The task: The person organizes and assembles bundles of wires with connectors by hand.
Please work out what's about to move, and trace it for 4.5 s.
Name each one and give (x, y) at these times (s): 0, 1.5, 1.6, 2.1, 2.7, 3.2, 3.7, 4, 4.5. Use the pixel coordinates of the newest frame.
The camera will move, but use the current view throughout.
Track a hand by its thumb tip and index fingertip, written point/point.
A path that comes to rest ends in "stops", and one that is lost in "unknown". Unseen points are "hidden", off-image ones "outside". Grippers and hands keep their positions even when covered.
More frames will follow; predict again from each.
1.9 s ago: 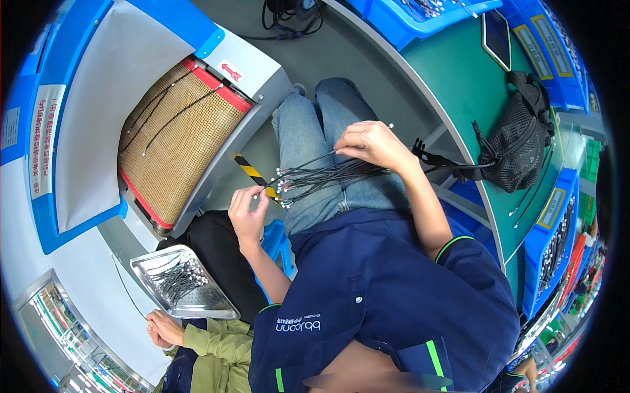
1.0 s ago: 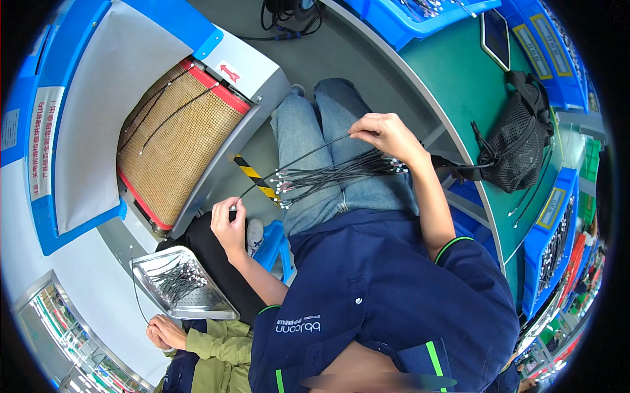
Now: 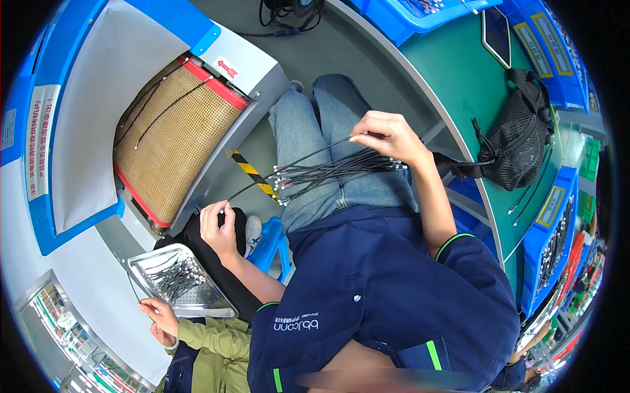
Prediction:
thin black cable with white connectors: (287, 165) (147, 142) (158, 130) stops
thin black cable with white connectors: hidden hidden hidden hidden (303, 163) (298, 169) (311, 178) (322, 176) (322, 173)
left hand: (228, 204)/(223, 202) (103, 194)/(96, 189) (122, 193)/(116, 186) (238, 187)/(237, 177) (257, 195)/(258, 190) (264, 197)/(261, 189) (269, 197)/(263, 191) (276, 201)/(271, 195) (280, 194)/(277, 189)
right hand: (353, 140)/(356, 135) (178, 138)/(172, 129) (222, 146)/(219, 136) (300, 169)/(302, 163) (280, 182)/(275, 177) (270, 191)/(266, 185) (277, 191)/(278, 184) (294, 191)/(292, 185) (300, 186)/(299, 179)

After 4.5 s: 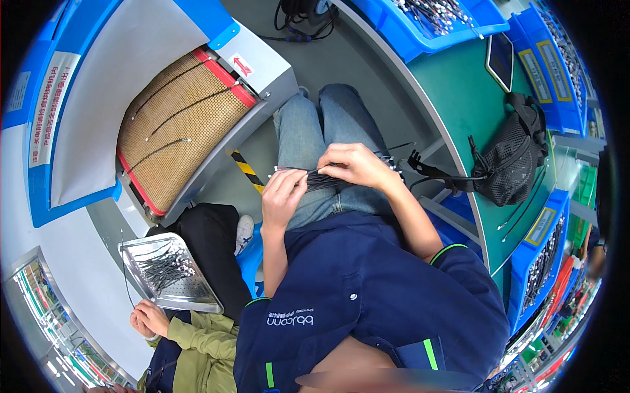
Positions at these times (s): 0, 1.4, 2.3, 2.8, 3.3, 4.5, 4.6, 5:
thin black cable with white connectors: (345, 161) (291, 162) (277, 165) (186, 125) (195, 101) stops
thin black cable with white connectors: hidden hidden hidden hidden hidden (457, 187) (457, 174) (451, 151)
left hand: (304, 177)/(304, 172) (239, 189)/(236, 186) (214, 196)/(210, 192) (107, 178)/(104, 177) (156, 244)/(126, 209) (415, 202)/(409, 185) (411, 190)/(406, 174) (415, 163)/(409, 158)
right hand: (324, 171)/(323, 165) (358, 140)/(357, 136) (336, 153)/(337, 148) (185, 121)/(185, 112) (211, 134)/(202, 101) (472, 187)/(468, 179) (471, 171)/(465, 165) (460, 144)/(452, 136)

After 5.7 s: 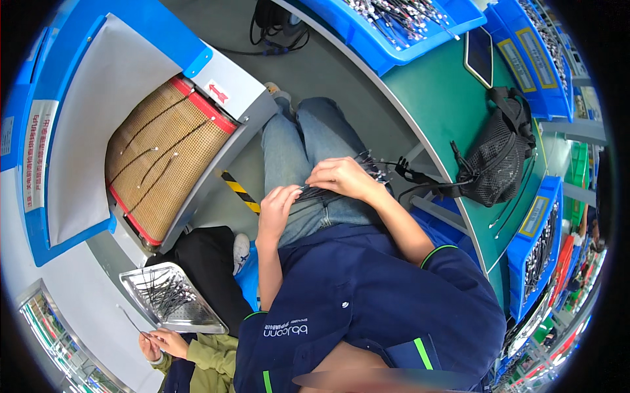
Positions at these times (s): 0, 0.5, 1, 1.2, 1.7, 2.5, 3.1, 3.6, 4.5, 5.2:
thin black cable with white connectors: (330, 178) (319, 183) (324, 179) (348, 185) (370, 184) (294, 174) (281, 181) (277, 183) (140, 171) (155, 151)
left hand: (296, 190)/(296, 185) (290, 191)/(287, 186) (299, 190)/(296, 186) (329, 195)/(328, 191) (330, 225)/(330, 223) (239, 217)/(236, 215) (227, 220)/(223, 218) (222, 219)/(218, 218) (114, 211)/(112, 211) (230, 200)/(229, 193)
right hand: (315, 187)/(311, 182) (302, 189)/(300, 184) (320, 179)/(319, 174) (365, 183)/(363, 177) (442, 180)/(436, 172) (368, 151)/(365, 145) (350, 158)/(349, 154) (342, 164)/(343, 158) (161, 163)/(159, 157) (301, 191)/(300, 185)

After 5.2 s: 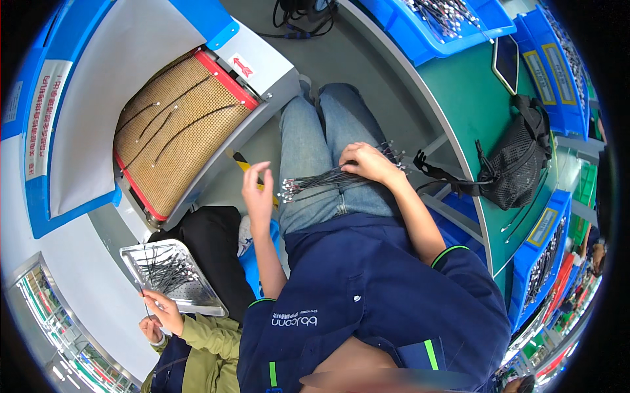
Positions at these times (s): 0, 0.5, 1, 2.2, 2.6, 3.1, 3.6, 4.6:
thin black cable with white connectors: hidden (352, 170) (378, 166) (354, 166) (344, 168) (342, 172) (336, 172) (304, 157)
left hand: (266, 171)/(266, 163) (334, 195)/(332, 191) (390, 212)/(382, 192) (360, 191)/(355, 183) (329, 182)/(328, 175) (326, 182)/(326, 177) (326, 182)/(327, 177) (255, 198)/(253, 195)
right hand: (344, 168)/(343, 162) (392, 171)/(385, 163) (449, 181)/(448, 175) (386, 185)/(379, 175) (347, 178)/(342, 172) (345, 178)/(342, 172) (349, 177)/(346, 171) (384, 152)/(383, 145)

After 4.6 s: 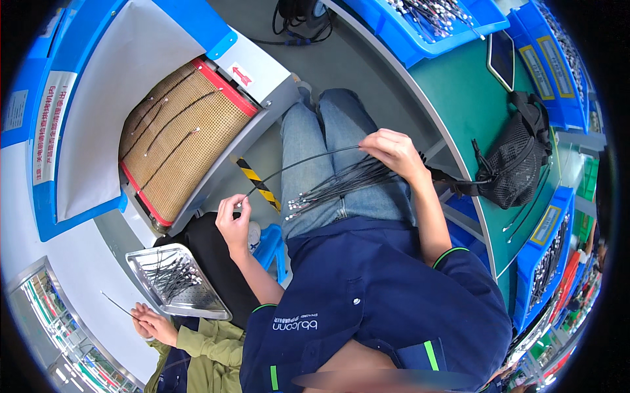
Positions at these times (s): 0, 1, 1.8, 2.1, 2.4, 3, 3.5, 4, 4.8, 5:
thin black cable with white connectors: (300, 161) (288, 174) (164, 148) (166, 138) (167, 127) stops
thin black cable with white connectors: hidden hidden hidden hidden hidden hidden (376, 205) (384, 195) (338, 173) (325, 172)
left hand: (245, 199)/(242, 196) (217, 218)/(213, 216) (91, 228)/(89, 228) (90, 218)/(87, 218) (84, 223)/(75, 219) (313, 237)/(311, 220) (312, 248)/(310, 240) (335, 240)/(333, 232) (298, 198)/(296, 193) (290, 191)/(287, 187)
right hand: (364, 150)/(362, 143) (342, 172)/(347, 166) (126, 180)/(125, 168) (119, 156)/(117, 145) (248, 207)/(246, 189) (389, 224)/(382, 213) (391, 221)/(383, 209) (362, 240)/(354, 229) (321, 189)/(320, 182) (311, 184)/(310, 177)

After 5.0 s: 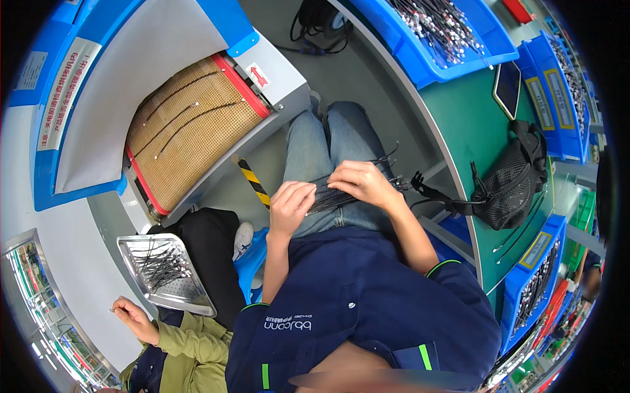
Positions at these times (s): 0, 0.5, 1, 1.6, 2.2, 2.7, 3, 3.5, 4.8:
thin black cable with white connectors: (343, 177) (333, 171) (306, 171) (303, 175) (299, 177) (201, 146) (188, 143) (204, 129) (204, 129)
left hand: (311, 190)/(311, 185) (293, 185)/(292, 182) (256, 192)/(253, 189) (249, 196)/(248, 194) (242, 199)/(240, 197) (145, 188)/(143, 187) (134, 184)/(130, 181) (239, 186)/(237, 177) (313, 190)/(311, 183)
right hand: (333, 185)/(332, 179) (348, 169)/(347, 164) (365, 154)/(365, 150) (364, 161)/(364, 156) (356, 166)/(357, 162) (232, 144)/(232, 137) (211, 138)/(209, 132) (324, 176)/(322, 169) (323, 185)/(322, 179)

